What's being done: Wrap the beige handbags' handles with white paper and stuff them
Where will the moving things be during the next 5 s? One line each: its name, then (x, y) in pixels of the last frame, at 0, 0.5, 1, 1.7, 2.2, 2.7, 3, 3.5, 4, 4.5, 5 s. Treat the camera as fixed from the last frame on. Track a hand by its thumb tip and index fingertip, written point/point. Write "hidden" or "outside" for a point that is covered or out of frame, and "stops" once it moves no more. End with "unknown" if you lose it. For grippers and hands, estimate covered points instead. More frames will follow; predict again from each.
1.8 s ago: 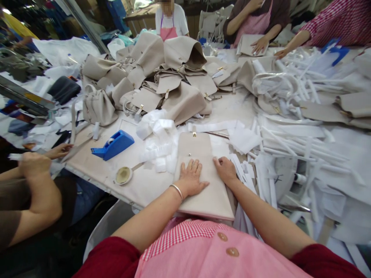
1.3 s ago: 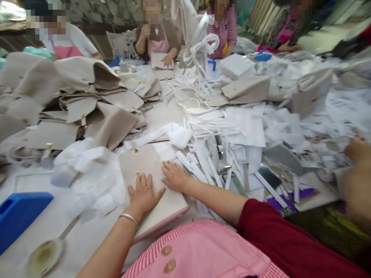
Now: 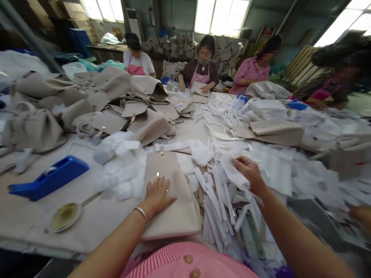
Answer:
thin white wrapping sheet: (235, 172) (155, 188) (157, 191) (155, 188) (161, 187) (161, 184) (164, 186) (161, 181) (164, 180) (160, 185) (160, 185)
narrow white foam strip: hidden hidden hidden hidden hidden hidden hidden hidden hidden (211, 148) (214, 138)
left hand: (175, 197)/(170, 182) (155, 180)/(155, 182) (147, 187)/(149, 182) (139, 181)/(136, 177) (169, 191)/(169, 177) (170, 193)/(170, 178) (171, 190)/(170, 177) (169, 192)/(171, 177) (165, 197)/(168, 180) (167, 202)/(169, 182) (166, 202)/(169, 182)
right hand: (232, 160)/(233, 163) (152, 197)/(154, 190) (170, 190)/(167, 180) (157, 202)/(154, 184) (164, 198)/(161, 181) (162, 190)/(161, 175) (173, 189)/(175, 175) (158, 190)/(157, 176) (163, 191)/(165, 175) (213, 153)/(215, 151) (216, 146)/(215, 146)

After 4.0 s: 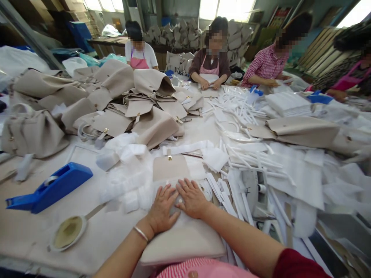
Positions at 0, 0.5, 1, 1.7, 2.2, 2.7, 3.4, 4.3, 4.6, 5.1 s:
beige handbag with gold clasp: (180, 212) (180, 212) (180, 212) (180, 212) (180, 212) (181, 214) (182, 222) (179, 231) (180, 235) (181, 238)
narrow white foam strip: hidden (230, 154) (233, 143) (164, 186) (164, 186) (170, 185) hidden hidden hidden hidden
left hand: (178, 213)/(180, 193) (181, 220)/(182, 194) (180, 220)/(182, 194) (182, 224)/(180, 196) (182, 223)/(180, 195) (181, 223)/(180, 195) (181, 222)/(180, 195) (170, 225)/(159, 199) (170, 225)/(157, 198) (173, 224)/(156, 198)
right hand: (175, 206)/(176, 186) (231, 159)/(232, 156) (234, 151)/(233, 150) (177, 184)/(177, 186) (177, 183)/(176, 186) (174, 157)/(174, 155) (168, 182)/(172, 186) (179, 203)/(180, 205) (180, 208)/(179, 211) (180, 213)/(179, 212)

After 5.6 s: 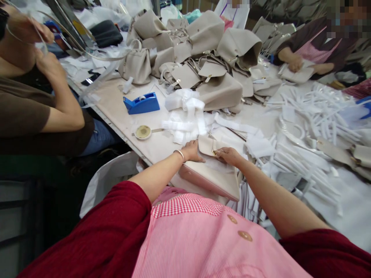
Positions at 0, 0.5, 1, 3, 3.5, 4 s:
beige handbag with gold clasp: (211, 168) (211, 169) (211, 169) (218, 167) (223, 167) (223, 167)
left hand: (205, 163)/(198, 140) (205, 162)/(198, 141) (205, 162)/(199, 140) (209, 150)/(203, 150) (214, 156)/(221, 151) (216, 155)/(222, 149)
right hand: (217, 152)/(216, 156) (216, 153)/(214, 155) (214, 158)/(211, 158) (236, 154)/(231, 157) (228, 160)/(226, 161) (223, 163)/(221, 158)

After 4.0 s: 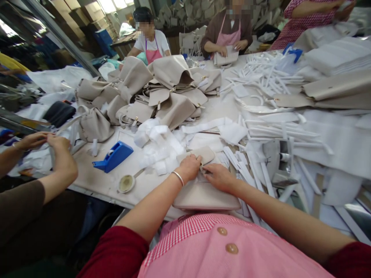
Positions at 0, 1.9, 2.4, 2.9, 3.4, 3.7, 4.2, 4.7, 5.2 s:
beige handbag with gold clasp: (205, 182) (206, 183) (207, 185) (205, 185) (205, 186) (205, 186) (206, 189) stops
left hand: (198, 169)/(200, 160) (198, 168)/(201, 169) (199, 168)/(200, 170) (197, 165)/(199, 166) (200, 169)/(202, 168) (201, 171)/(203, 169) (201, 178)/(202, 171) (199, 185)/(191, 164) (198, 187)/(183, 161)

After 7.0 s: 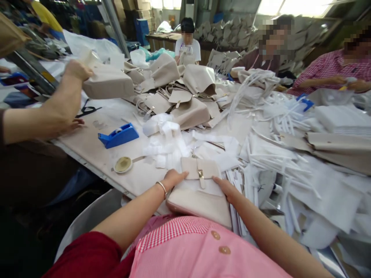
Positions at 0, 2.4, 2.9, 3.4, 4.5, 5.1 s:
beige handbag with straps and zipper: (199, 80) (199, 80) (199, 80) (199, 80) (198, 82) (201, 72)

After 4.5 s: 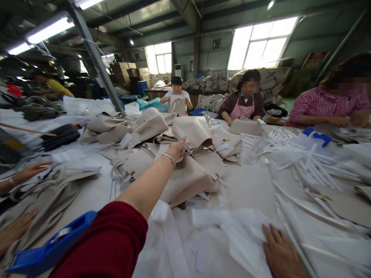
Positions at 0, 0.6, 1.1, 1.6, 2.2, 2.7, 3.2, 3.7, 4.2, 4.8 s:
beige handbag with straps and zipper: (191, 134) (193, 126) (167, 98) outside outside outside outside outside outside outside
left hand: (187, 138)/(184, 143) (190, 114)/(190, 117) unknown
right hand: (266, 246)/(261, 228) (273, 238)/(266, 225) (306, 262)/(290, 243) unknown

